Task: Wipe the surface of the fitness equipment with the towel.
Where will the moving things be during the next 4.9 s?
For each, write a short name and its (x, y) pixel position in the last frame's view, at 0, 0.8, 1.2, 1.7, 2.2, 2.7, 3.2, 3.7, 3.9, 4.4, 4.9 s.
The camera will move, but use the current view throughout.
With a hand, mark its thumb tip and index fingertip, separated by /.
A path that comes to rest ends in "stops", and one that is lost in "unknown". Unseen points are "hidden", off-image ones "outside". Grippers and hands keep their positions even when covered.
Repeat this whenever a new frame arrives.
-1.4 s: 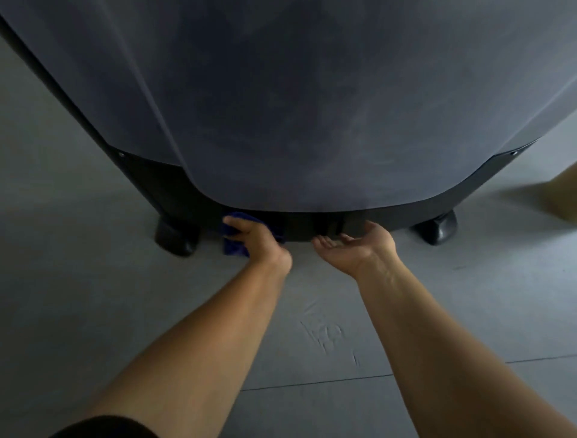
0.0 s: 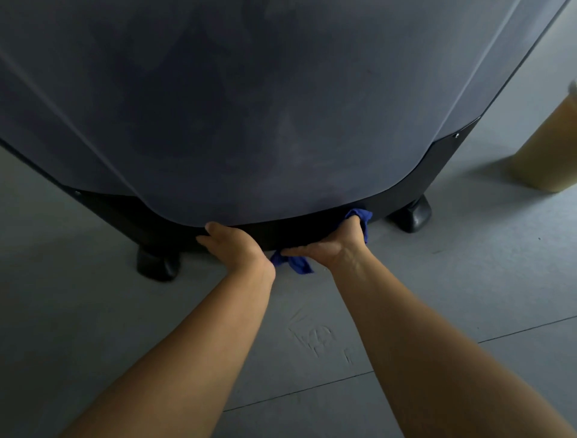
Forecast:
blue towel: (323, 244) (419, 205) (439, 185) (441, 183) (498, 110) outside hidden hidden hidden hidden hidden
left hand: (208, 230)/(199, 239) (208, 229)/(194, 240) (227, 233)/(212, 236) (249, 225)/(222, 236) (297, 237)/(272, 239) outside unknown
right hand: (343, 207)/(317, 220) (420, 183)/(409, 180) (447, 174)/(425, 182) (433, 173)/(426, 175) (486, 100)/(478, 96) outside unknown

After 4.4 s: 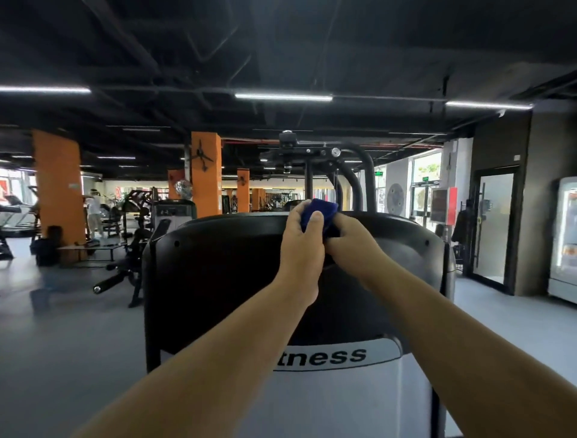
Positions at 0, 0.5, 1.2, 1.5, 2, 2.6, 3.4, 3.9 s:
blue towel: (319, 215) (525, 276) outside outside outside outside outside outside
left hand: (318, 215)/(316, 198) (516, 252)/(523, 239) outside outside outside outside outside outside
right hand: (317, 242)/(308, 228) (534, 234)/(515, 236) outside outside outside outside outside outside

